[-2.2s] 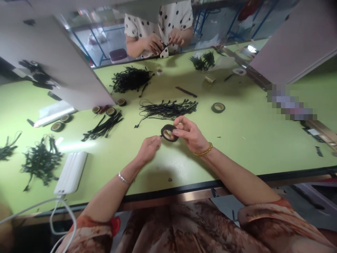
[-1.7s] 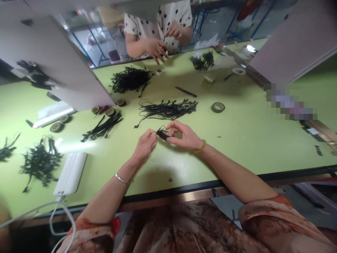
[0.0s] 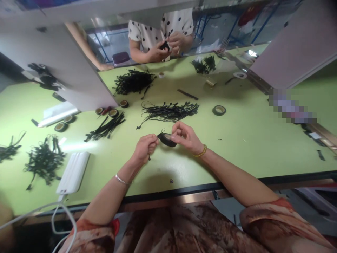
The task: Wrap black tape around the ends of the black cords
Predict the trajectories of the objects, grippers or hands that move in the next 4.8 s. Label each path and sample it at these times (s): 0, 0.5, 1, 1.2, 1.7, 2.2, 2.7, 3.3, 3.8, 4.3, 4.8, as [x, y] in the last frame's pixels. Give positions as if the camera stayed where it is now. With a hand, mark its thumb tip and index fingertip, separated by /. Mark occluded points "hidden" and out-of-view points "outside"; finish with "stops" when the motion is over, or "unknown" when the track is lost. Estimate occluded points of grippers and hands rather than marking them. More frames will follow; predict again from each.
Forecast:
black tape roll: [168, 140] [166, 140] [169, 137] [169, 137] [168, 138] [174, 144] [171, 146] [172, 149] hidden hidden hidden
black cord with loop: [158, 136] [160, 139] [159, 139] [159, 138] [159, 138] [163, 140] [165, 143] [163, 143] [163, 142] [164, 141] [158, 137]
left hand: [160, 136]/[156, 143] [161, 136]/[159, 143] [169, 147]/[168, 152] [169, 149]/[167, 154] [159, 139]/[157, 145] [163, 142]/[162, 145] [164, 142]/[162, 147] [165, 143]/[160, 149] [163, 142]/[159, 150] [166, 144]/[162, 152] [156, 135]/[156, 142]
right hand: [169, 139]/[173, 134] [167, 135]/[166, 133] [165, 137]/[168, 131] [167, 136]/[173, 129] [170, 134]/[173, 132] [167, 142]/[167, 143] [163, 146]/[166, 147] [163, 148]/[165, 148] [162, 148]/[165, 148] [165, 143]/[167, 145] [156, 148]/[157, 144]

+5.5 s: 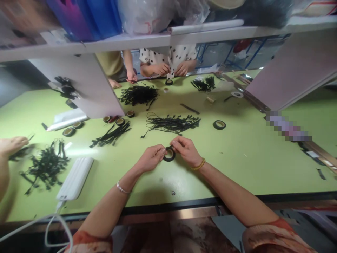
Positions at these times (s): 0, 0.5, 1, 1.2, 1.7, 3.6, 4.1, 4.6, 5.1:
black cord with loop: [168, 147] [165, 150] [167, 144] [165, 143] [168, 146] [128, 135] stops
left hand: [166, 150]/[164, 157] [167, 149]/[165, 159] [159, 144]/[157, 151] [156, 141]/[151, 150] [165, 150]/[162, 152] unknown
right hand: [171, 141]/[171, 146] [168, 146]/[173, 153] [177, 136]/[181, 146] [177, 135]/[181, 146] [172, 143]/[179, 151] [173, 145]/[174, 150] [171, 138]/[168, 137] [162, 132]/[163, 133] [164, 120]/[166, 117]

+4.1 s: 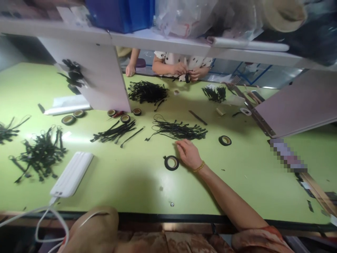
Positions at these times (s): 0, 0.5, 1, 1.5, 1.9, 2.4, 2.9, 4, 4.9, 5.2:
black tape roll: [172, 163] [172, 163] [172, 163] [172, 163] [171, 161] [170, 150] [170, 151] [170, 152] [169, 149] [171, 155]
black cord with loop: hidden hidden [178, 143] [171, 143] [162, 137] [167, 141] [171, 143] [174, 145] [174, 145] [184, 154]
right hand: [178, 146]/[174, 144] [169, 137]/[169, 138] [177, 129]/[178, 125] [169, 138]/[171, 140] [165, 163]/[171, 160] [170, 153]/[168, 148] [169, 152]/[169, 148] [170, 153]/[170, 150] [169, 153]/[172, 154] [179, 142]/[173, 145]

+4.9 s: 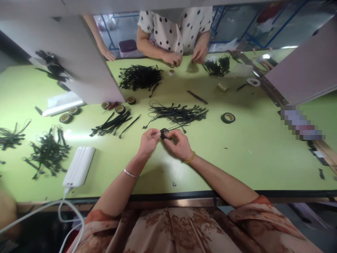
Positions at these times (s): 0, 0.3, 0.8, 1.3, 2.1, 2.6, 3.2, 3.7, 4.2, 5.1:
black tape roll: [166, 135] [169, 140] [171, 135] [171, 134] [171, 137] [175, 145] [174, 142] [176, 134] [174, 135] [170, 138]
black cord with loop: [170, 130] [181, 137] [184, 145] [182, 146] [170, 130] [183, 138] [174, 142] [181, 144] [167, 140] [171, 128]
left hand: [162, 134]/[159, 135] [167, 139]/[164, 140] [167, 141]/[168, 144] [165, 142]/[164, 144] [164, 135]/[162, 140] [169, 140]/[168, 146] [171, 144]/[167, 149] [174, 146]/[170, 150] [168, 134]/[164, 140] [163, 134]/[161, 139]
right hand: [165, 138]/[168, 139] [175, 126]/[169, 130] [170, 135]/[172, 129] [175, 139]/[175, 127] [173, 136]/[173, 128] [202, 111]/[181, 123] [174, 135]/[171, 136] [175, 133]/[184, 128] [176, 143]/[180, 134] [174, 145]/[175, 141]

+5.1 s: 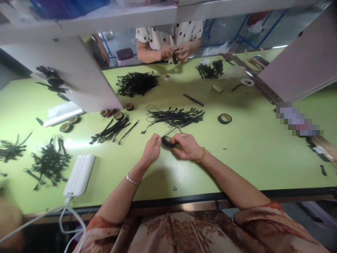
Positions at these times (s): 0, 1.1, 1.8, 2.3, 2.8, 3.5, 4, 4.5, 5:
black tape roll: [168, 142] [176, 140] [173, 143] [170, 145] [171, 141] [174, 139] [169, 140] [172, 146] [172, 141]
black cord with loop: [168, 132] [186, 147] [170, 137] [174, 136] [175, 144] [169, 144] [172, 139] [175, 135] [175, 147]
left hand: [161, 139]/[160, 143] [175, 152]/[171, 156] [165, 138]/[162, 144] [164, 141]/[166, 144] [168, 150]/[169, 153] [168, 141]/[166, 147] unknown
right hand: [173, 148]/[173, 145] [180, 138]/[179, 132] [179, 150]/[175, 143] [177, 138]/[176, 134] [171, 145]/[170, 139] [175, 145]/[181, 135] [171, 148]/[173, 144] [173, 138]/[174, 136] [170, 142]/[175, 135]

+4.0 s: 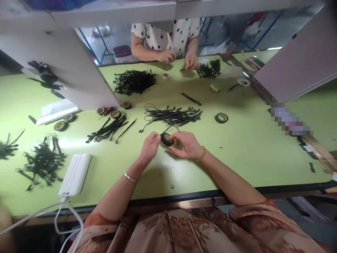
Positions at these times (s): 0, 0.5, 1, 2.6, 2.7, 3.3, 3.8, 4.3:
black tape roll: [167, 139] [169, 144] [170, 140] [171, 144] [172, 148] [172, 137] [166, 139] [168, 142]
black cord with loop: [170, 138] [173, 133] [173, 146] [169, 142] [171, 144] [172, 145] [161, 137] [166, 132]
right hand: [169, 147]/[171, 142] [171, 137]/[171, 135] [168, 141]/[173, 134] [170, 141]/[171, 141] [169, 144]/[169, 142] [172, 138]/[178, 130] [168, 147]/[168, 138] [168, 150]/[172, 142]

